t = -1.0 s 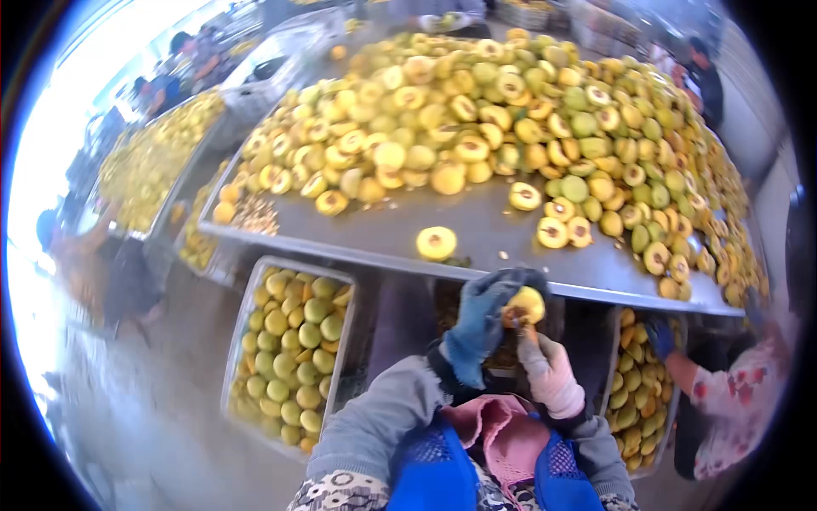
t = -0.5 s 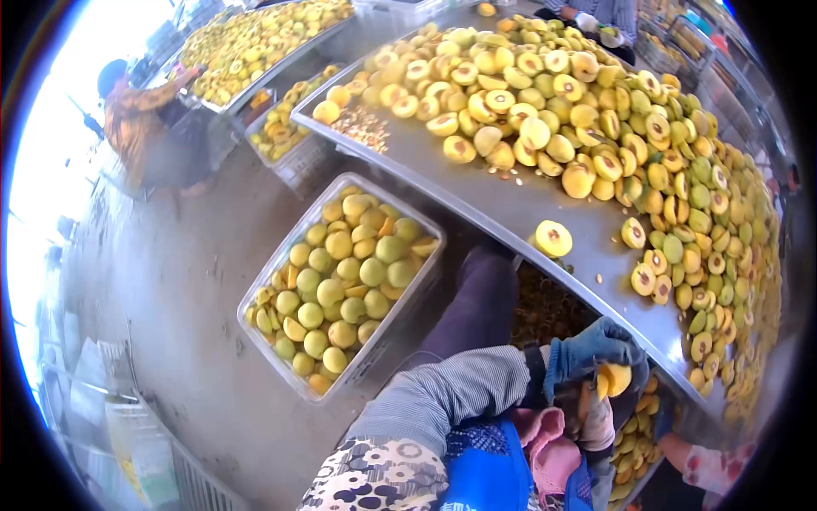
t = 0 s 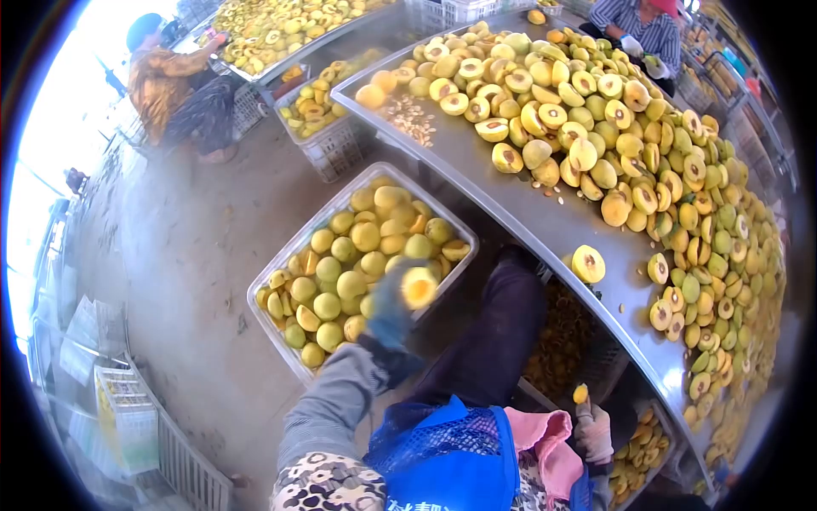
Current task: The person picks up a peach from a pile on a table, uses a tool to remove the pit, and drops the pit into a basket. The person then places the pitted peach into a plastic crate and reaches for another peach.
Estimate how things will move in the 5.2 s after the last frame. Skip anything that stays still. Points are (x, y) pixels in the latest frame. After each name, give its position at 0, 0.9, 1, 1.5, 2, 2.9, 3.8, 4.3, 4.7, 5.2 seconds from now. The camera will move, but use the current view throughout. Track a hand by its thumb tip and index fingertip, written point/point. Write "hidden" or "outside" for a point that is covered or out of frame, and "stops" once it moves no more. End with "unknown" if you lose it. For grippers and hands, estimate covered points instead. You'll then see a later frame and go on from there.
yellow peach half: (660, 314) (660, 314) (660, 314) (660, 314) (660, 314) (671, 379) (653, 425) (611, 313) hidden hidden
wooden-handled pitting tool: (583, 408) (561, 401) (561, 398) (585, 387) (607, 403) (661, 402) (613, 435) (586, 403) (569, 404) (575, 386)
left hand: (424, 277)/(429, 266) (466, 226)/(463, 214) (466, 223)/(460, 211) (480, 200)/(482, 199) (668, 323)/(674, 295) (684, 389)/(689, 359) (676, 399)/(675, 421) (617, 303)/(628, 301) (355, 206)/(365, 211) (403, 213)/(368, 189)
right hand: (584, 403)/(578, 418) (563, 393)/(565, 390) (566, 392)/(568, 387) (580, 393)/(578, 390) (593, 410)/(601, 394) (653, 407)/(660, 388) (632, 439)/(610, 457) (584, 408)/(583, 404) (569, 395)/(577, 393) (577, 381)/(582, 375)

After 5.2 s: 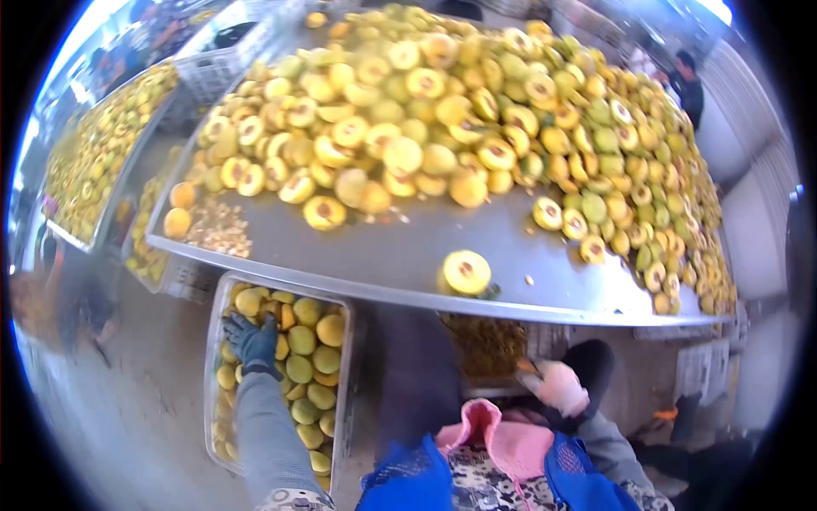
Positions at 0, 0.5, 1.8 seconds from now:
wooden-handled pitting tool: (527, 368) (591, 331) (572, 353)
left hand: (270, 315)/(229, 310) (298, 297)/(291, 292) (463, 320)/(450, 316)
right hand: (522, 376)/(525, 362) (593, 344)/(603, 313) (502, 293)/(504, 295)

